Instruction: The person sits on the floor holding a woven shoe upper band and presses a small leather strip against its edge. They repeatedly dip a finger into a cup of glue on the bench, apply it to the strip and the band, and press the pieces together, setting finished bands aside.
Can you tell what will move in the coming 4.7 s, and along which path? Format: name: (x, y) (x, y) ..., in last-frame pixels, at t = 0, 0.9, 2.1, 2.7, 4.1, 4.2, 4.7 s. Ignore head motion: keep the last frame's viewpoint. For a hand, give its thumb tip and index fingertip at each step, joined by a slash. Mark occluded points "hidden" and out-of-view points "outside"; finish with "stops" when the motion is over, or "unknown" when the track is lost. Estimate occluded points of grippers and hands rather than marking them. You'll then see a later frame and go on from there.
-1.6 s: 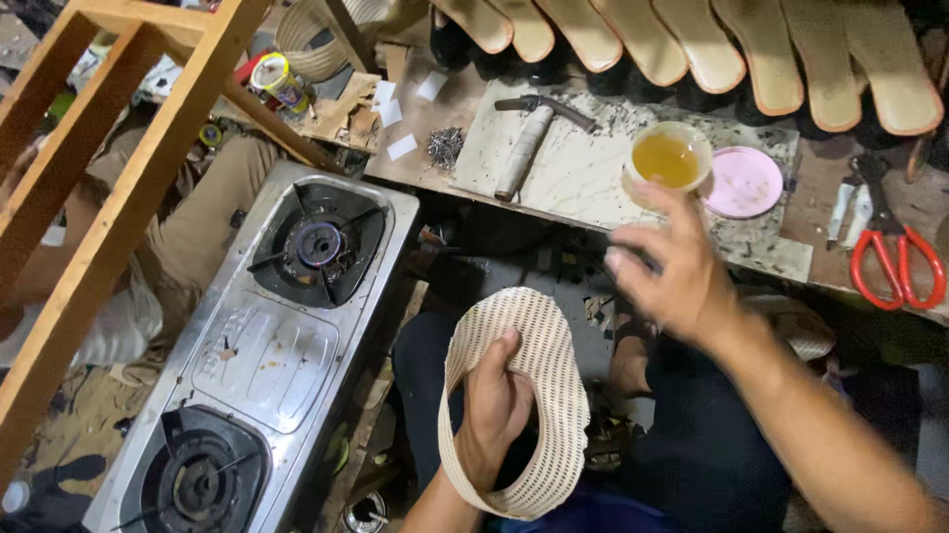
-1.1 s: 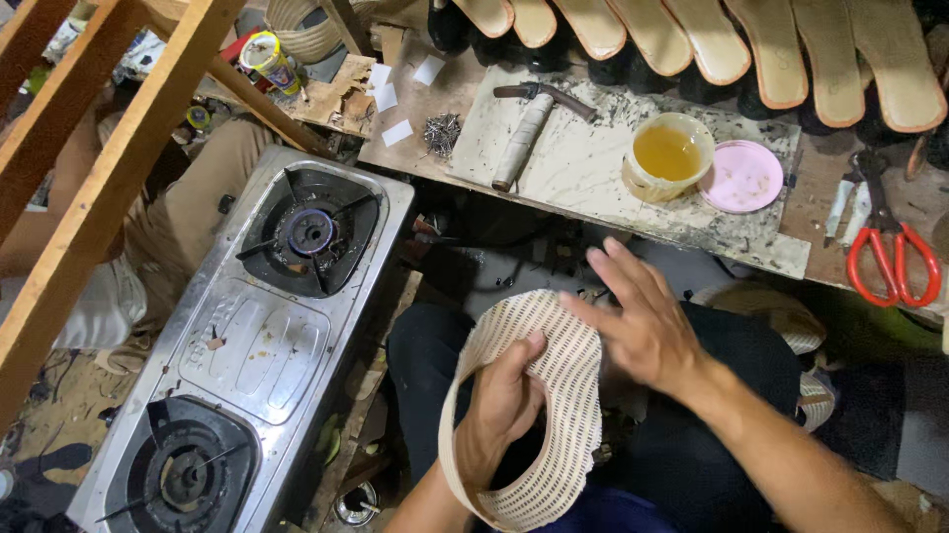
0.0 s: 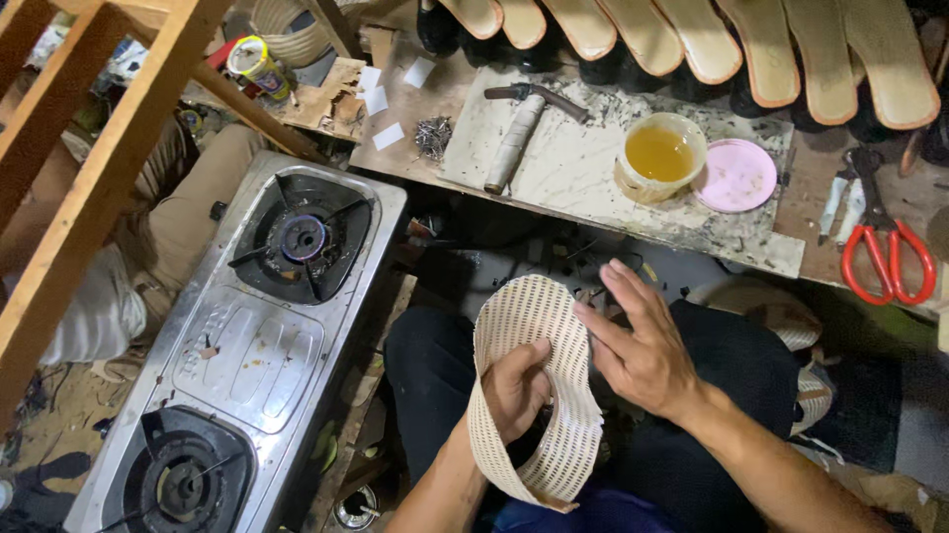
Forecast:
woven shoe upper band with leather strip: (537, 385) (530, 372) (508, 357) (495, 350) (452, 350) (440, 348) (435, 382)
left hand: (542, 345)/(562, 328) (545, 335)/(555, 351) (531, 328)/(540, 320) (517, 320)/(532, 318) (480, 326)/(497, 325) (468, 318)/(486, 316) (481, 348)/(482, 366)
right hand: (595, 336)/(580, 304) (622, 187)/(649, 136) (584, 333)/(552, 319) (554, 327)/(541, 274) (542, 351)/(511, 342) (534, 358)/(510, 336) (564, 202)/(575, 161)

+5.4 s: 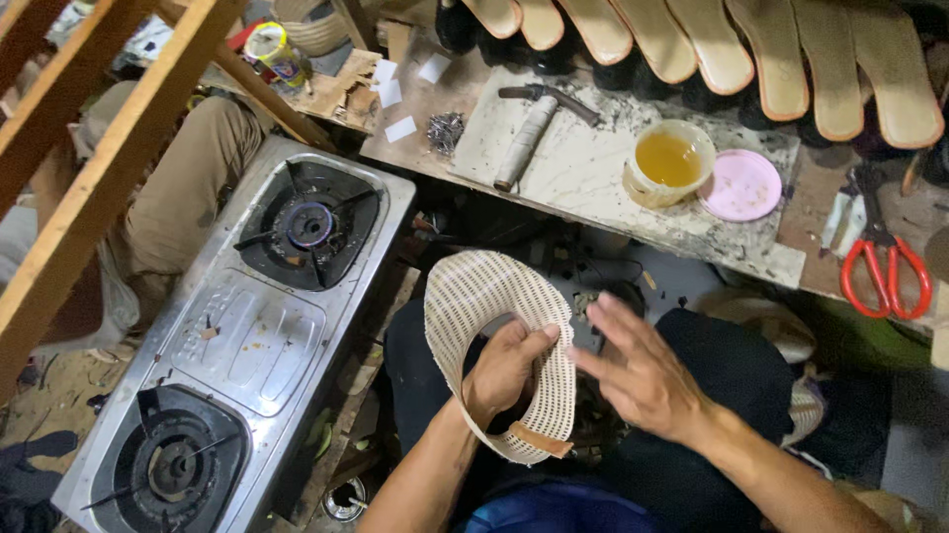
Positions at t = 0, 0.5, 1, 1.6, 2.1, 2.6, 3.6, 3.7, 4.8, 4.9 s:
woven shoe upper band with leather strip: (501, 349) (501, 348) (502, 376) (453, 350) (488, 333) (495, 342) (462, 363) (470, 366) (472, 382) (476, 396)
left hand: (552, 330)/(569, 330) (547, 334)/(560, 337) (532, 336)/(532, 325) (491, 344)/(503, 347) (531, 337)/(550, 331) (527, 321)/(536, 323) (512, 323)/(526, 308) (519, 327)/(531, 317) (537, 348)/(555, 343) (538, 351)/(548, 349)
right hand: (602, 372)/(572, 345) (609, 358)/(572, 338) (572, 348)/(575, 288) (625, 199)/(642, 187) (569, 378)/(546, 356) (565, 381)/(559, 340) (567, 353)/(548, 321) (561, 368)/(540, 338) (594, 403)/(567, 392) (587, 423)/(561, 414)

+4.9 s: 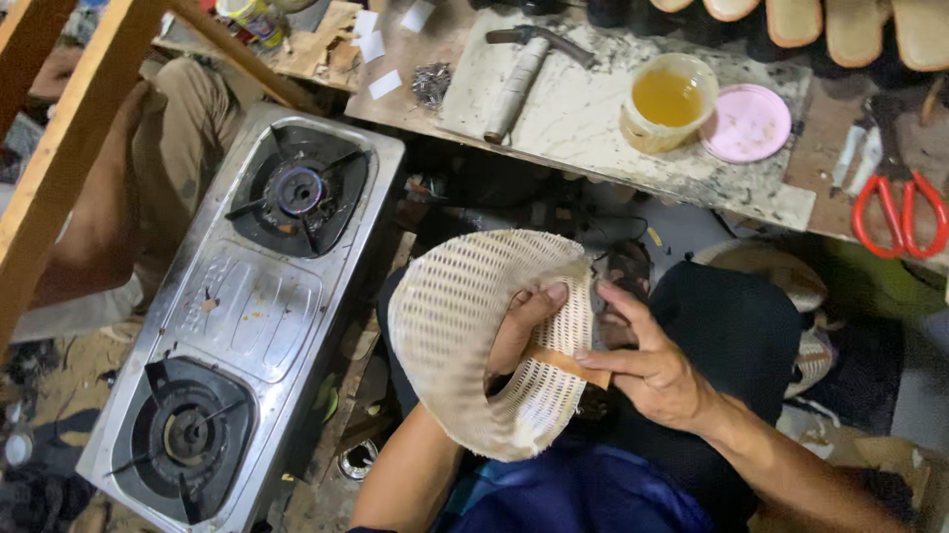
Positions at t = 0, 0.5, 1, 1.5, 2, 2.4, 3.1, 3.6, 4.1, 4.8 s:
woven shoe upper band with leather strip: (492, 341) (486, 348) (881, 408) outside outside outside outside hidden hidden hidden
left hand: (557, 291)/(567, 289) (594, 309)/(610, 304) (612, 338)/(593, 361) (787, 424)/(768, 429) (744, 430)/(740, 429) (755, 393)/(829, 413) outside outside (673, 339)/(707, 291) (638, 411)/(616, 341)
right hand: (608, 367)/(582, 357) (600, 415)/(643, 341) outside outside outside outside (807, 482)/(847, 429) (876, 485)/(883, 450) (797, 385)/(801, 351) (636, 295)/(616, 271)

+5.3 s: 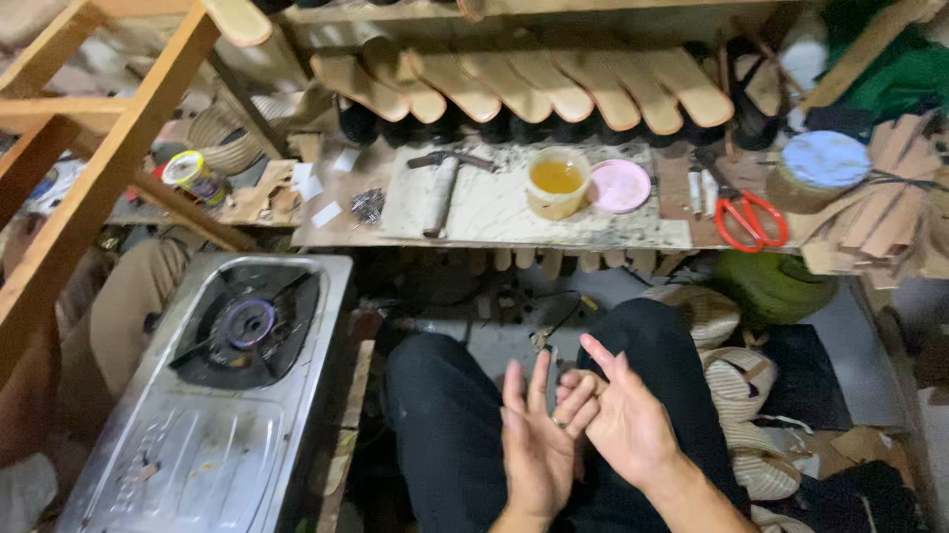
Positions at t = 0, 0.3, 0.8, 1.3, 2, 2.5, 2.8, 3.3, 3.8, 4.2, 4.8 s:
left hand: (521, 396)/(527, 359) (533, 391)/(572, 359) (508, 369)/(525, 350) (595, 386)/(569, 353) (582, 375)/(581, 361) (579, 386)/(580, 370) (559, 381)/(548, 357) (548, 371)/(533, 347) (537, 412)/(534, 395) (563, 443)/(557, 418) (588, 460)/(585, 436)
right hand: (613, 358)/(583, 345) (621, 378)/(600, 344) (587, 359)/(583, 338) (580, 347)/(574, 328) (582, 321)/(568, 322) (586, 336)/(571, 336) (580, 342)/(568, 341) (576, 343)/(570, 318) (729, 435)/(738, 403) outside (946, 480)/outside

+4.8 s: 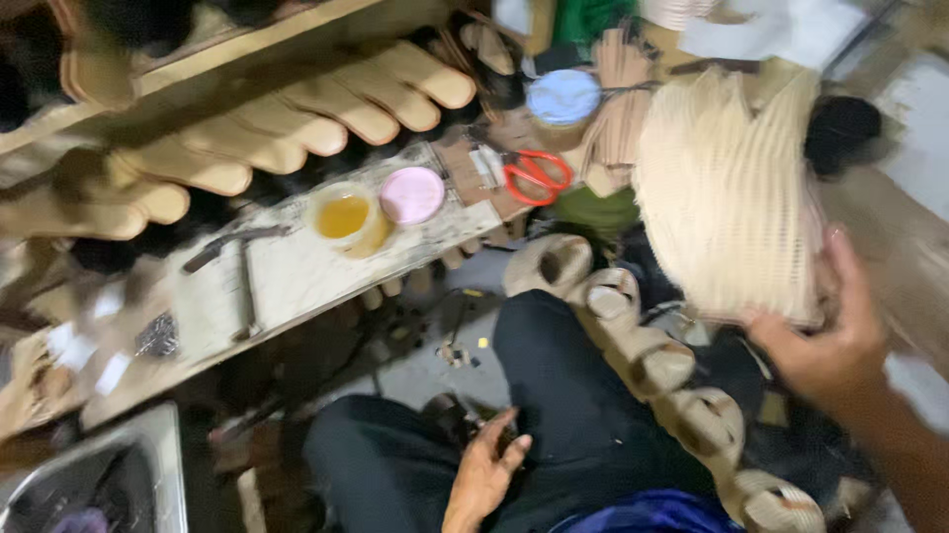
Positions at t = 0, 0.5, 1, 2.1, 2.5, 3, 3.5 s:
nested stack of woven shoe uppers: (730, 200) (484, 357) (359, 307) (186, 254) stops
left hand: (522, 437)/(513, 415) (503, 429)/(485, 379) (419, 377)/(384, 346) (477, 344)/(460, 329) (499, 350)/(486, 330) (495, 368)/(490, 334) (387, 311)/(379, 332)
right hand: (750, 308)/(834, 227) (542, 418)/(502, 353) (507, 300)/(497, 267) (480, 308)/(465, 288) (457, 315)/(418, 307) (448, 310)/(432, 313) (460, 337)/(455, 333)

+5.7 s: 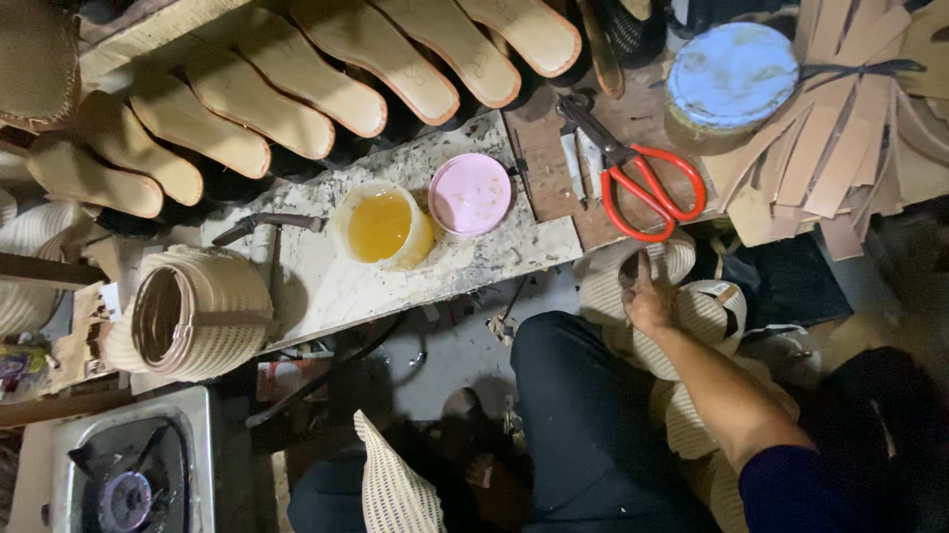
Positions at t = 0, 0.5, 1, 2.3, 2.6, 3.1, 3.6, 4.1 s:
woven shoe upper band with leather strip: hidden hidden hidden (438, 526) outside outside outside outside
right hand: (611, 276)/(634, 211) (608, 254)/(632, 201) (578, 342)/(580, 301) (361, 280)/(352, 218) (352, 268)/(354, 216) (449, 475)/(427, 462) (488, 470)/(430, 478) (459, 423)/(430, 430)

